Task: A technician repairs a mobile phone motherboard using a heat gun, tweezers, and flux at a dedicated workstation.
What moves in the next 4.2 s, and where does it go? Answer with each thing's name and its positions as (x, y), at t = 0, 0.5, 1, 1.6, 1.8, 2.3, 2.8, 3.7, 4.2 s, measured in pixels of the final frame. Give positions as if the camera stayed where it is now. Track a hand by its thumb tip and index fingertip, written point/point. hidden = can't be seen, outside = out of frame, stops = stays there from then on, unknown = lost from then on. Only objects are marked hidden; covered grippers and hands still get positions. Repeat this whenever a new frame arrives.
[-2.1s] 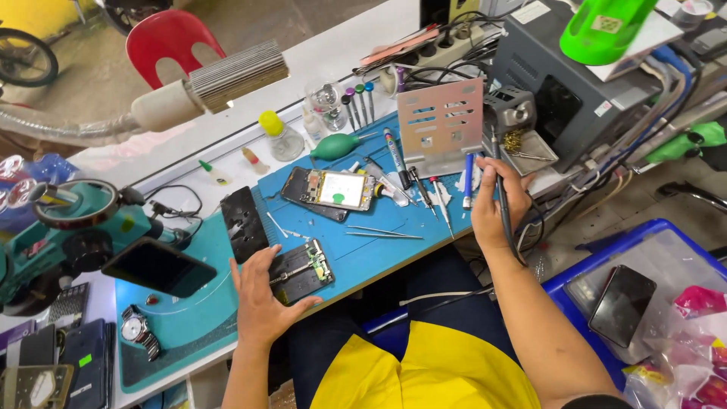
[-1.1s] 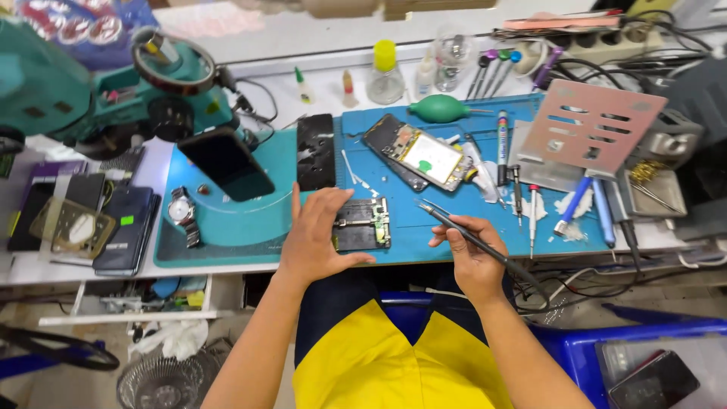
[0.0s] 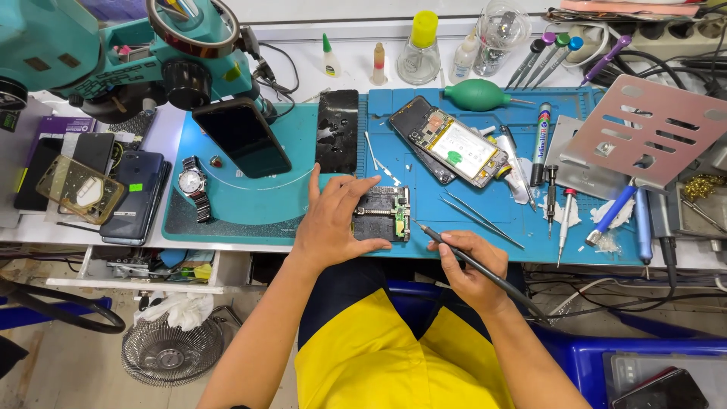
left hand: (391, 246)/(379, 178) (394, 243)/(382, 188) (394, 242)/(383, 190) (393, 243)/(382, 191) (393, 243)/(382, 191) (393, 243)/(382, 190) (392, 242)/(381, 190) (389, 249)/(374, 186) (273, 228)/(279, 207)

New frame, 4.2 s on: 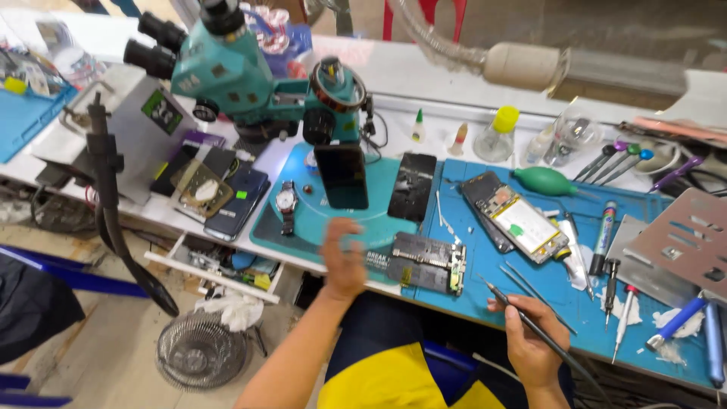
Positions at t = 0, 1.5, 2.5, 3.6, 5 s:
dark corded soldering iron: (528, 322) hidden (557, 293) hidden hidden
small round teal spool of desoldering wick: hidden (304, 159) (470, 291) (446, 295) (449, 306)
left hand: (355, 244)/(361, 229) (319, 163)/(304, 151) (484, 299)/(486, 276) (456, 285)/(461, 285) (462, 300)/(467, 301)
right hand: (507, 307)/(507, 297) outside (496, 274)/(510, 262) outside outside

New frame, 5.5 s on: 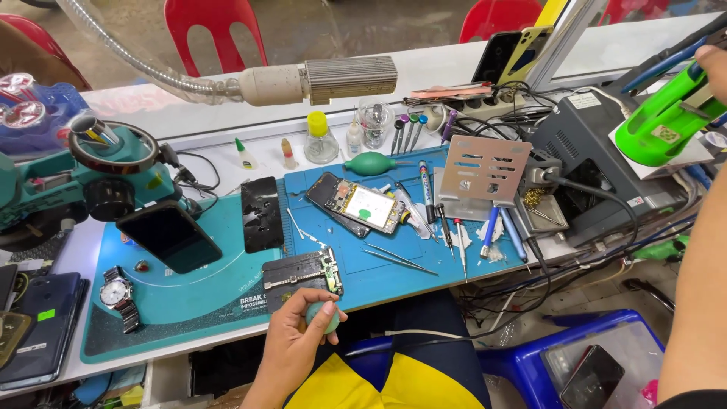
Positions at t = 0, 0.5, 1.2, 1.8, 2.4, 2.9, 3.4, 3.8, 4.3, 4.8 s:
small round teal spool of desoldering wick: (323, 316) (326, 318) (397, 329) (401, 328) (406, 266) (411, 269) (417, 269) (420, 270) (392, 275) (371, 302)
blue-handled wire cutters: hidden hidden (448, 286) (442, 282) (467, 289) (460, 294) (462, 295) (464, 294) (509, 268) (574, 211)
left hand: (331, 305)/(337, 304) (335, 308)/(344, 303) (410, 313)/(409, 319) (412, 313)/(415, 319) (426, 261)/(420, 253) (434, 271)/(429, 262) (436, 272)/(434, 262) (439, 273)/(438, 264) (411, 274)/(409, 267) (386, 297)/(392, 288)
right hand: (695, 39)/(694, 59) outside (440, 291)/(437, 277) (421, 294)/(430, 256) (466, 307)/(450, 264) (448, 300)/(441, 269) (453, 294)/(444, 273) (452, 288)/(444, 277) (510, 271)/(501, 246) (577, 216)/(600, 215)

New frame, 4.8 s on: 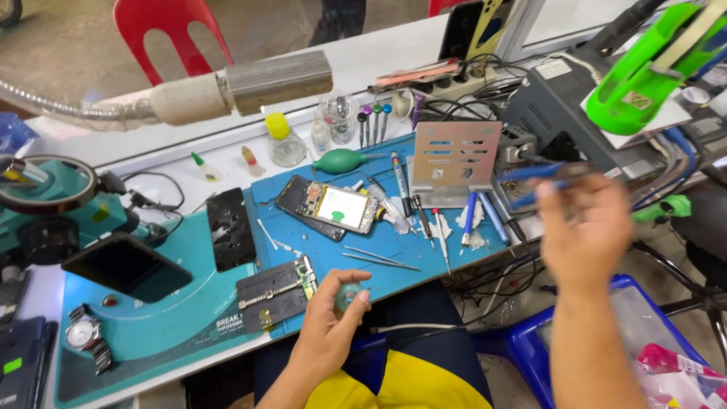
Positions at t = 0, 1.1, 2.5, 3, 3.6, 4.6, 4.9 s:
small round teal spool of desoldering wick: (350, 298) (357, 302) (354, 294) (364, 306) (348, 308) stops
blue-handled wire cutters: (543, 182) (630, 73) stops
left hand: (364, 291)/(372, 280) (372, 304)/(367, 285) (373, 291)/(369, 284) (372, 293)/(365, 292) (370, 291)/(366, 298) stops
right hand: (549, 185)/(573, 182) (493, 203)/(485, 172) (381, 294)/(375, 282) (389, 297)/(380, 293) (392, 286)/(386, 278) (386, 294)/(384, 286) (390, 290)/(383, 282)

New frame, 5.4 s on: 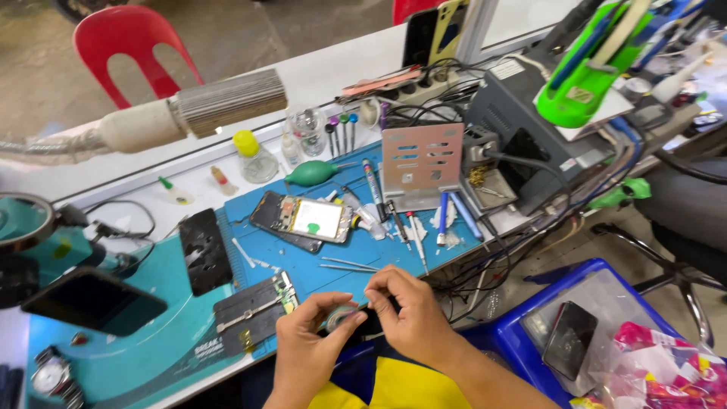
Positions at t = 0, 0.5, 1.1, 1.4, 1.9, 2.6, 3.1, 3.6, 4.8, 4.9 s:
dark corded soldering iron: (503, 157) (503, 157) (503, 157) (508, 149) (499, 235) (367, 275) (359, 283) (355, 296) (354, 288) (354, 286)
small round teal spool of desoldering wick: (342, 318) (333, 322) (250, 326) (228, 340) (247, 340) (267, 325) (271, 324) stops
left hand: (361, 315)/(353, 302) (355, 316)/(355, 306) (263, 305)/(266, 304) (246, 317)/(248, 320) (264, 317)/(267, 316) (279, 311)/(283, 322) (281, 306)/(284, 318) stops
right hand: (369, 292)/(369, 296) (380, 284)/(378, 288) (493, 177)/(504, 174) (514, 145)/(509, 139) (476, 208)/(480, 210) (339, 274)/(334, 273) (325, 282)/(327, 281) (320, 291)/(323, 291) stops

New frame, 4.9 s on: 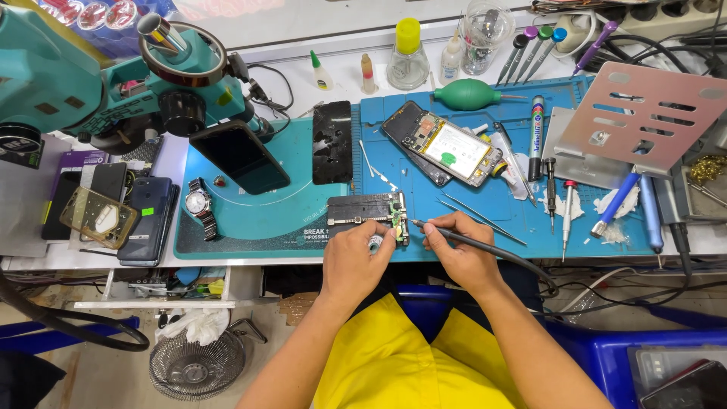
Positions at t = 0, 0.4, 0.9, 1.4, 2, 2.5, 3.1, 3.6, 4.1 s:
small round teal spool of desoldering wick: (376, 242) (375, 243) (381, 252) (402, 257) (406, 255) (405, 255) (407, 255) (405, 254) (411, 254)
left hand: (390, 232)/(389, 242) (392, 238)/(384, 235) (399, 269)/(397, 243) (404, 264)/(409, 246) (408, 264)/(412, 247) (409, 263)/(412, 246) (410, 262)/(413, 246) (410, 262)/(413, 245) (416, 262)/(418, 243)

